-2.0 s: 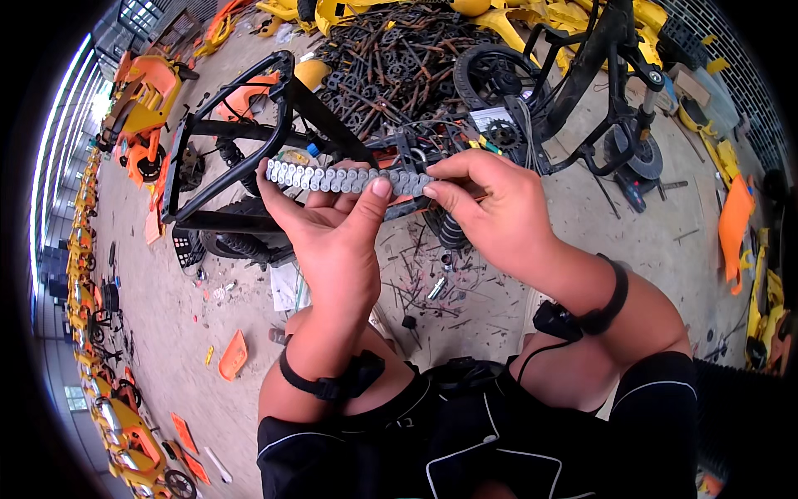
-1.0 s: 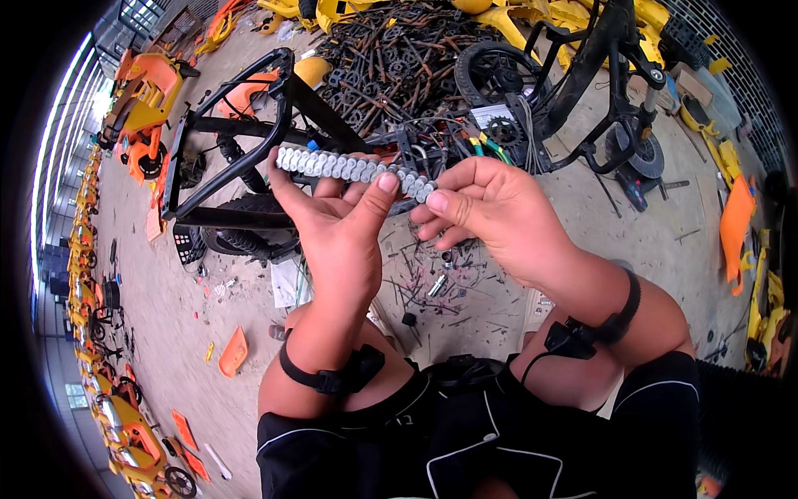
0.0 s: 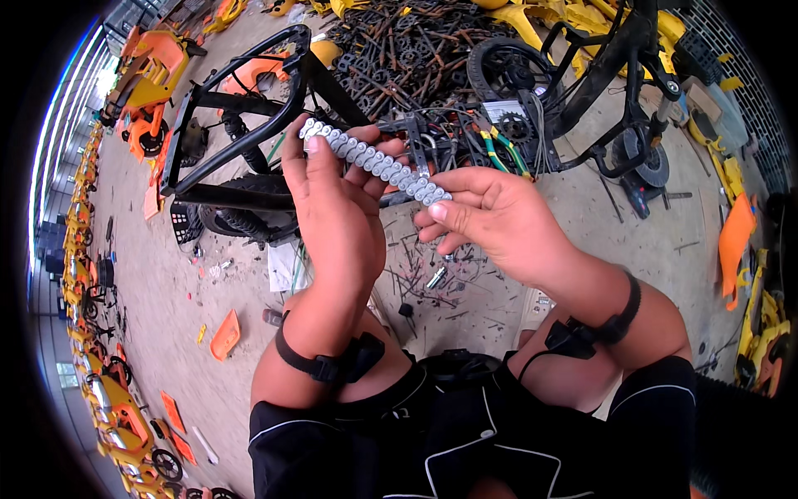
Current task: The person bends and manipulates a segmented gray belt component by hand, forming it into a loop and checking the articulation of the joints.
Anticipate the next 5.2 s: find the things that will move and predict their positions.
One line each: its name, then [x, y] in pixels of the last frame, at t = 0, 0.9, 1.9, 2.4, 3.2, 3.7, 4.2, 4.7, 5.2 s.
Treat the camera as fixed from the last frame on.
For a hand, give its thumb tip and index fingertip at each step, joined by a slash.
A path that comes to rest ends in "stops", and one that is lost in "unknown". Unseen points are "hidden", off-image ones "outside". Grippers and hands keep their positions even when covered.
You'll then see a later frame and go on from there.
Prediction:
gray metal roller chain: [375, 162] [365, 187] [362, 199] [354, 204] [378, 168] [389, 170] [384, 175] [378, 164] [383, 162]
left hand: [309, 140]/[314, 118] [295, 132]/[324, 111] [286, 130]/[329, 124] [285, 134]/[335, 115] [291, 129]/[398, 100] [299, 135]/[407, 109] [291, 145]/[408, 115] [321, 146]/[423, 141] [327, 145]/[421, 142]
right hand: [435, 205]/[421, 188] [410, 239]/[411, 230] [411, 251]/[406, 243] [402, 254]/[401, 245] [446, 205]/[439, 197] [453, 196]/[454, 183] [451, 203]/[455, 193] [439, 212]/[443, 199] [431, 208]/[440, 194]

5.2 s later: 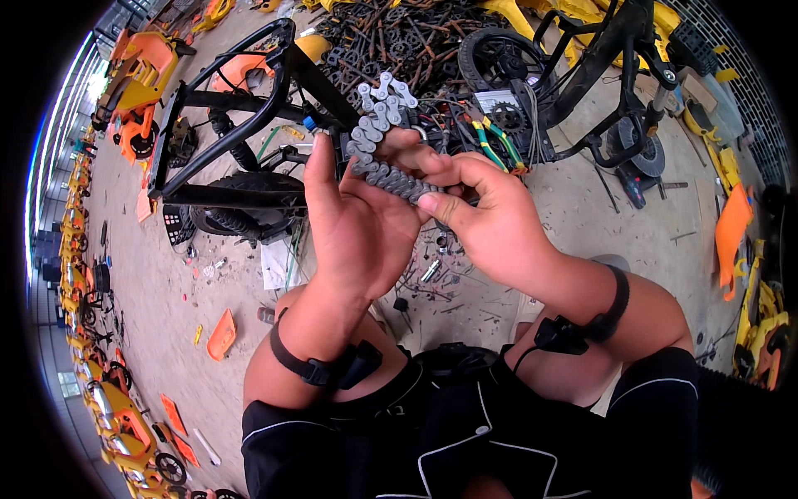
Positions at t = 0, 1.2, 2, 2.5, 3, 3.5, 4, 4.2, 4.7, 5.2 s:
gray metal roller chain: [370, 156] [378, 155] [379, 156] [409, 175] [440, 189] [441, 200] [428, 193] [433, 192] [436, 196] [438, 199]
left hand: [311, 140]/[409, 134] [332, 137]/[411, 125] [337, 134]/[399, 140] [372, 143]/[438, 175] [423, 150]/[468, 183] [422, 147]/[470, 187] [414, 147]/[453, 192] [416, 142]/[460, 190] [409, 146]/[458, 196] [424, 146]/[460, 218]
right hand: [422, 203]/[431, 188] [427, 196]/[427, 175] [426, 191]/[439, 167] [452, 153]/[426, 144] [472, 148]/[457, 139] [461, 173]/[457, 159] [456, 177]/[441, 154] [465, 156]/[449, 129] [458, 159]/[446, 137] [469, 155]/[454, 133]

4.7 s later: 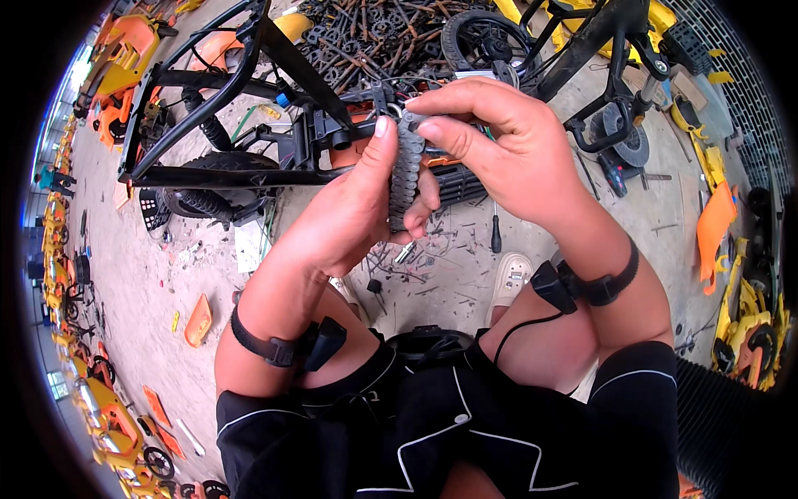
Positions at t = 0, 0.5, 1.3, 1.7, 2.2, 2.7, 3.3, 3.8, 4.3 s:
left hand: [379, 118]/[431, 172] [394, 118]/[432, 196] [375, 113]/[427, 192] [395, 124]/[425, 203] [383, 119]/[424, 215] [378, 115]/[435, 159] [380, 115]/[434, 169] [405, 134]/[428, 202] [376, 117]/[429, 185]
right hand: [430, 132]/[418, 109] [441, 127]/[425, 103] [442, 135]/[422, 121] [439, 140]/[426, 125] [438, 120]/[427, 110] [431, 128]/[421, 109] [455, 121]/[427, 105] [454, 131]/[421, 119] [442, 123]/[419, 98]

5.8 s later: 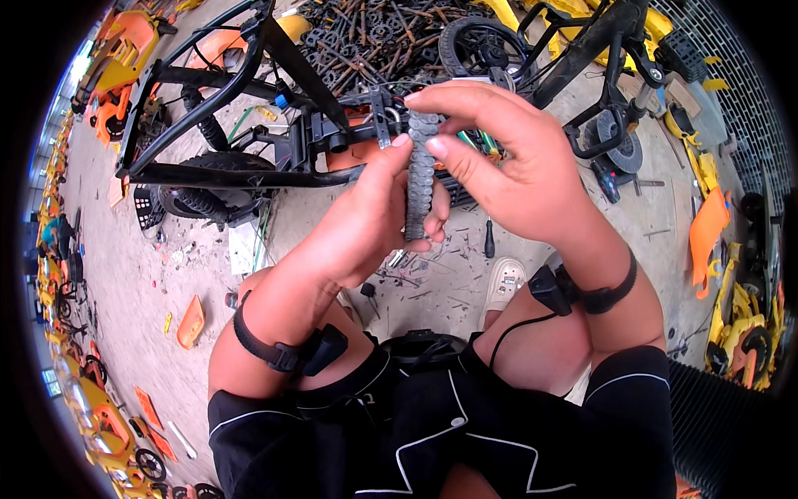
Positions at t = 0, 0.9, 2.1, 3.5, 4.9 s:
gray metal roller chain: [420, 173] [442, 140] [440, 122] [467, 130] [488, 165]
left hand: [399, 130]/[444, 186] [441, 214]/[458, 168] [423, 187]/[424, 160] [453, 196]/[450, 174] [450, 221]/[449, 199]
right hand: [444, 140]/[420, 106] [455, 89]/[446, 66] [454, 79]/[465, 51] [499, 62]/[463, 62] [534, 106]/[500, 106]

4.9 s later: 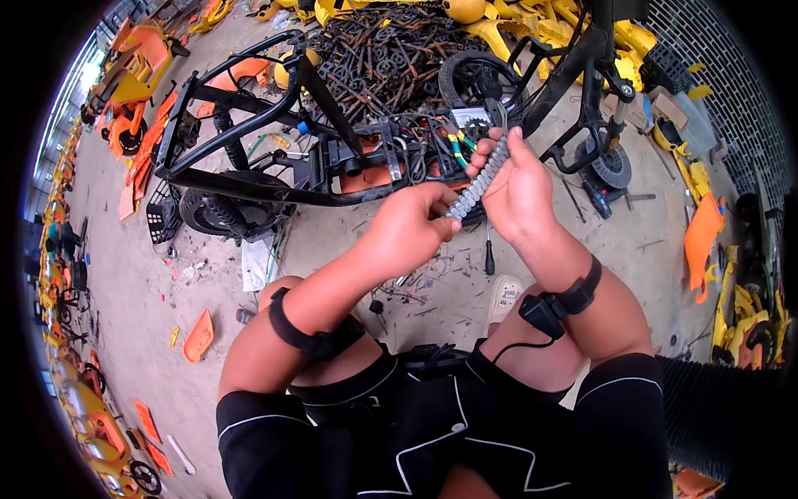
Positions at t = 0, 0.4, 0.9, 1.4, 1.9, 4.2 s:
gray metal roller chain: [484, 178] [484, 170] [482, 156] [468, 151] [469, 154] [429, 171]
left hand: [455, 226]/[453, 208] [439, 188]/[442, 171] [450, 192]/[450, 180] [452, 199]/[451, 186] [451, 202]/[450, 185] [391, 122]/[397, 120]
right hand: [519, 129]/[492, 131] [519, 115]/[489, 117] [518, 110]/[492, 108] [500, 108]/[474, 107] [498, 110]/[471, 111] [426, 173]/[399, 169]

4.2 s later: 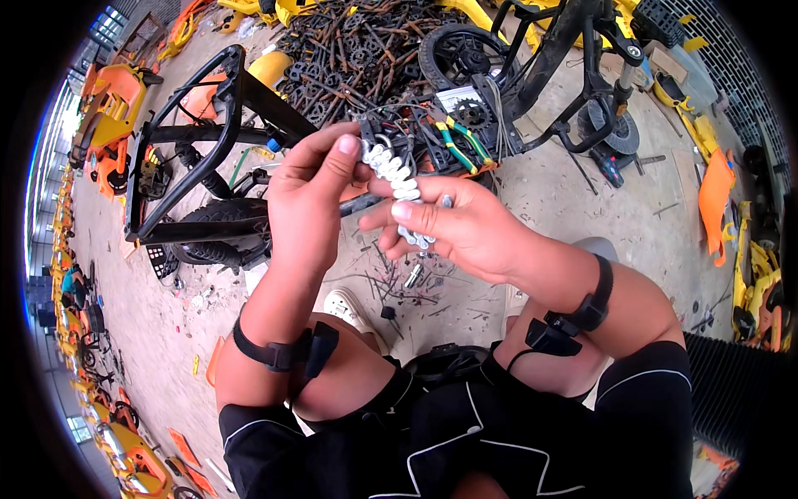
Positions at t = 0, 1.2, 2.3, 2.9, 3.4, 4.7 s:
gray metal roller chain: [407, 190] [421, 216] [425, 206] [394, 192] [402, 181] [427, 126]
left hand: [348, 138]/[358, 130] [410, 219]/[419, 196] [392, 175]/[390, 175] [349, 154]/[350, 153] [368, 156]/[369, 157] [400, 161]/[407, 159]
right hand: [400, 198]/[371, 191] [412, 234]/[413, 253] [422, 190]/[398, 186] [428, 221]/[422, 212] [434, 156]/[425, 156] [467, 137]/[468, 129]

